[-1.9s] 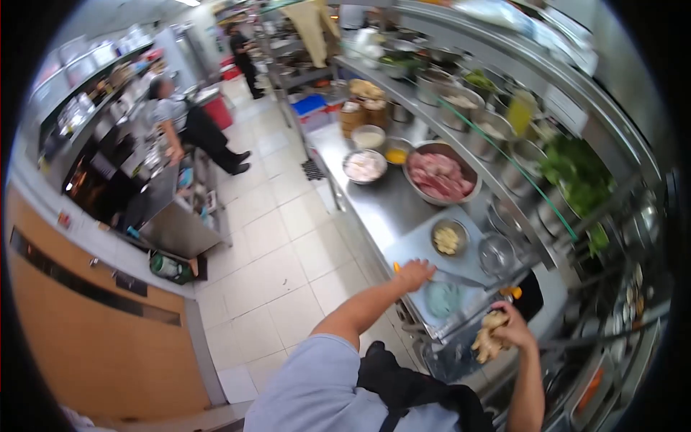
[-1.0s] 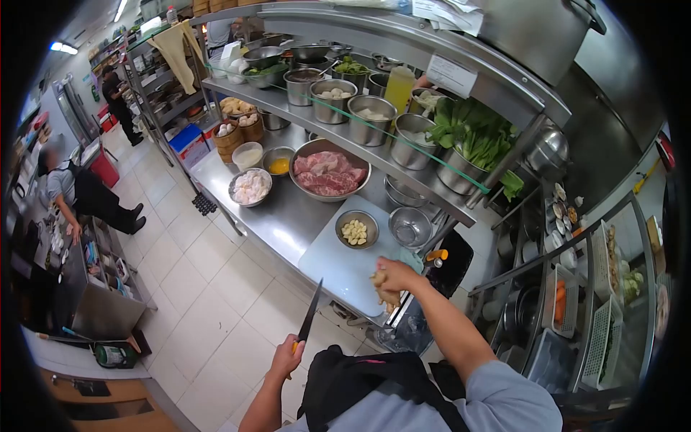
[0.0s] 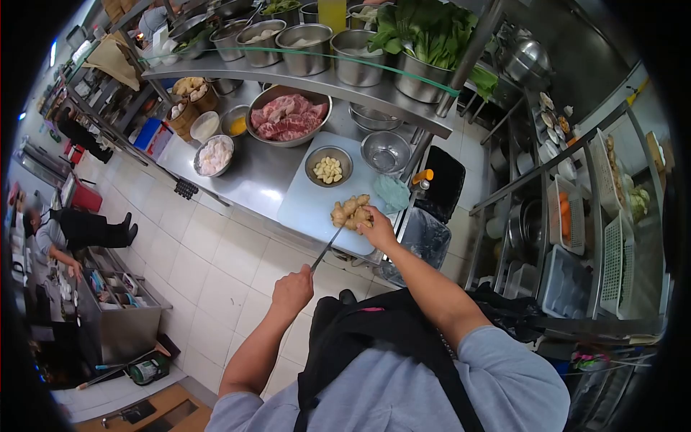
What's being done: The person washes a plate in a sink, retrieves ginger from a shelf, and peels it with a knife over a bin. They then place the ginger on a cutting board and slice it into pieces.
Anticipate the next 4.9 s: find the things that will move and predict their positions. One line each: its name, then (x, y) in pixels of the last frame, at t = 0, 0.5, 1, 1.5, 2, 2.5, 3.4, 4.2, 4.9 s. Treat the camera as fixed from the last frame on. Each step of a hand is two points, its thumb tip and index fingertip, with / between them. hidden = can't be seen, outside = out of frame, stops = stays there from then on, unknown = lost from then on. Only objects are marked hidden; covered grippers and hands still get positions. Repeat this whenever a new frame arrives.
knife with orange handle: (325, 252) (332, 243) (322, 258) (308, 266) (302, 254) (344, 246) (353, 241) (399, 249) (480, 281)
small ginger knob: hidden hidden hidden hidden hidden (368, 229) (368, 229) (435, 255) (460, 264)
left hand: (311, 276)/(303, 277) (319, 268)/(314, 268) (308, 283)/(301, 283) (302, 295)/(297, 297) (303, 284)/(299, 286) (333, 276)/(326, 274) (337, 277)/(335, 273) (378, 278)/(361, 272) (469, 289)/(454, 278)
right hand: (358, 226)/(364, 208) (358, 227)/(365, 210) (380, 216)/(388, 206) (345, 216)/(339, 202) (351, 211)/(358, 197) (365, 229)/(374, 224) (364, 228)/(376, 228) (443, 250)/(431, 248) (468, 260)/(457, 262)

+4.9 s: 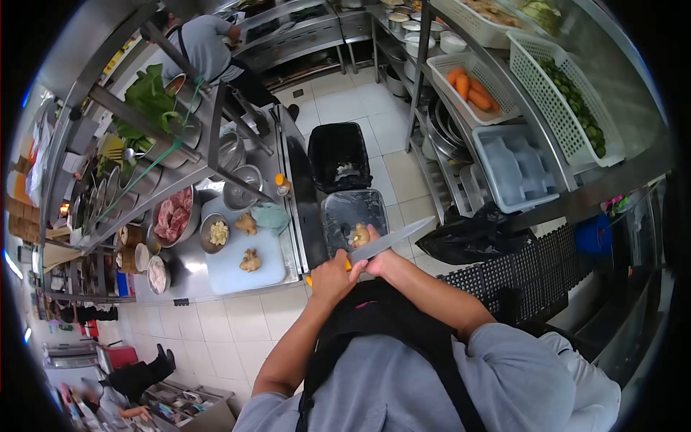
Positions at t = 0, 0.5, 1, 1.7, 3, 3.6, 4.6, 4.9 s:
knife with orange handle: (376, 246) (387, 243) (365, 245) (376, 241) (376, 239) (373, 241) (358, 227) (348, 220)
small ginger knob: (360, 235) (375, 233) (370, 237) (363, 235) (367, 247) (364, 250) (375, 240) (374, 230)
left hand: (364, 263)/(343, 262) (373, 258)/(352, 258) (356, 256)/(339, 260) (365, 254)/(345, 256) (356, 260)/(342, 267) (354, 263)/(339, 270) (344, 251)/(331, 261) (331, 245)/(326, 262)
right hand: (368, 225)/(354, 237) (378, 227)/(365, 232) (377, 229)/(368, 236) (371, 228)/(361, 239) (374, 237)/(368, 246) (373, 238)/(367, 247) (378, 225)/(371, 236) (384, 208)/(366, 225)

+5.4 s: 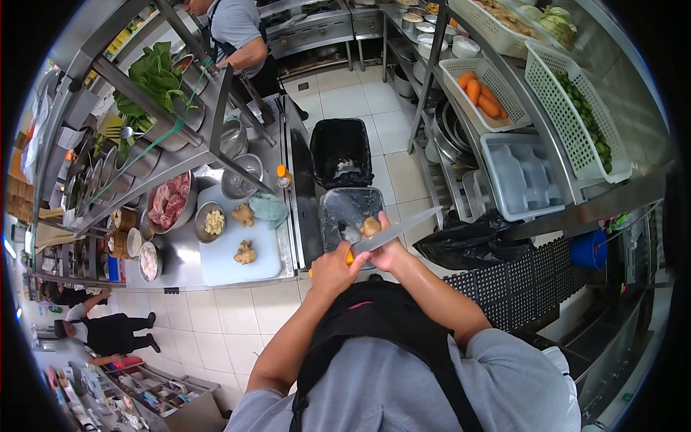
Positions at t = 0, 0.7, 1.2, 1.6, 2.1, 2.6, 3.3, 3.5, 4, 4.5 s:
knife with orange handle: (383, 235) (381, 239) (338, 238) (339, 233) (354, 238) (357, 234) (362, 234) (377, 238) (352, 232) (373, 239)
small ginger knob: (371, 227) (369, 235) (396, 226) (372, 236) (344, 229) (355, 233) (366, 231) (360, 231) (363, 236) (356, 231)
left hand: (365, 254)/(347, 256) (368, 255)/(346, 254) (326, 258)/(320, 273) (327, 256)/(328, 267) (335, 258)/(324, 265) (345, 253)/(329, 257) (349, 252)/(335, 258) (360, 254)/(340, 257) (340, 250)/(324, 257) (353, 255)/(333, 256)
right hand: (381, 214)/(365, 228) (372, 228)/(365, 235) (400, 215)/(389, 221) (371, 221)/(364, 233) (352, 215)/(341, 228) (364, 223)/(354, 233) (372, 213)/(359, 226) (366, 219)/(355, 226) (370, 219)/(358, 228) (364, 219)/(354, 227)

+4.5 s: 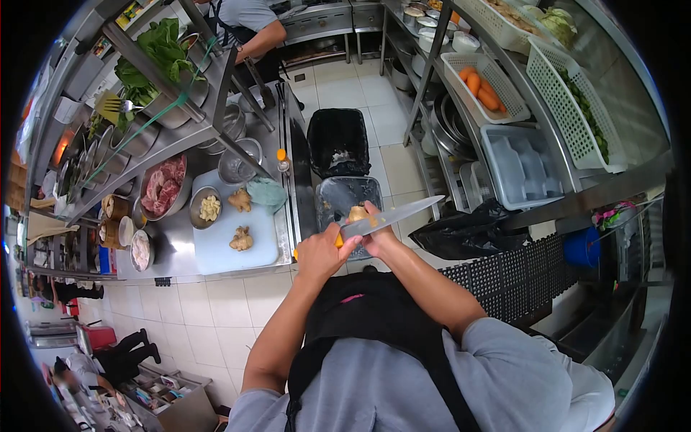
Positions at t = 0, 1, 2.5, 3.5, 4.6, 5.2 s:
knife with orange handle: (378, 221) (380, 221) (388, 221) (378, 220) (364, 200) (389, 226)
small ginger knob: (358, 215) (366, 216) (366, 215) (363, 215) (376, 212) (368, 215)
left hand: (357, 238)/(336, 239) (357, 236)/(336, 238) (369, 236)/(346, 237) (359, 236)/(337, 241) (344, 222)/(332, 237) (372, 242)/(349, 244)
right hand: (366, 203)/(356, 211) (375, 206)/(369, 212) (372, 205)/(365, 210) (371, 204)/(362, 216) (382, 190)/(368, 206) (375, 201)/(361, 213)

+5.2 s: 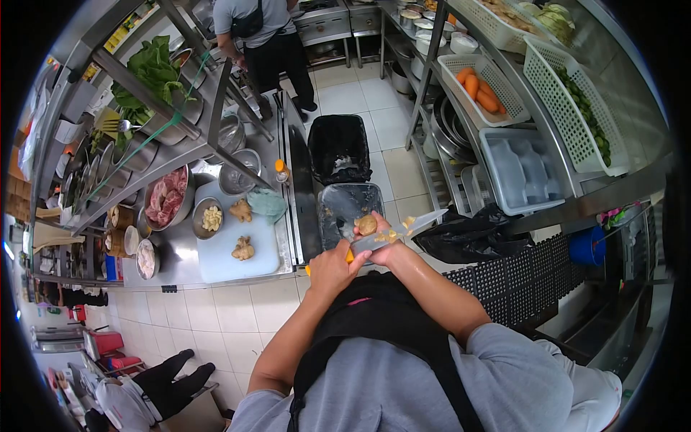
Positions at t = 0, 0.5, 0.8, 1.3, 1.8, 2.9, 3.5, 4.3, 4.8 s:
knife with orange handle: (384, 237) (383, 235) (382, 231) (376, 226) (355, 213) (384, 229) (380, 232) (362, 218) (359, 218)
left hand: (367, 253)/(346, 255) (368, 251)/(345, 251) (367, 248)/(343, 248) (354, 241)/(337, 246) (337, 237)/(325, 247) (364, 245)/(346, 252) (366, 249)/(346, 251) (344, 241)/(329, 249) (342, 239)/(326, 246)

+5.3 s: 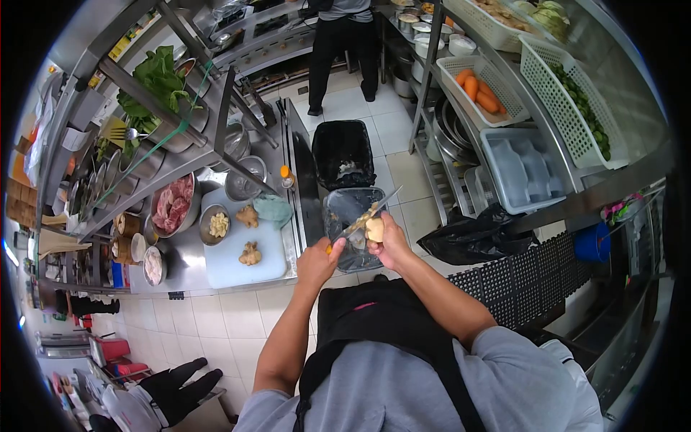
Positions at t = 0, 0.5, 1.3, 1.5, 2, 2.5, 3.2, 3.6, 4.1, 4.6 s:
knife with orange handle: (363, 219) (376, 231) (354, 215) (353, 210) (387, 235) (367, 224) (374, 225) (384, 234) (364, 218) (353, 210)
left hand: (346, 241)/(331, 251) (357, 247)/(340, 253) (338, 238)/(327, 251) (337, 235)/(330, 253) (371, 250)/(350, 254) (352, 243)/(335, 250) (357, 242)/(340, 251) (370, 249)/(348, 251) (344, 239)/(328, 251) (336, 236)/(326, 254)

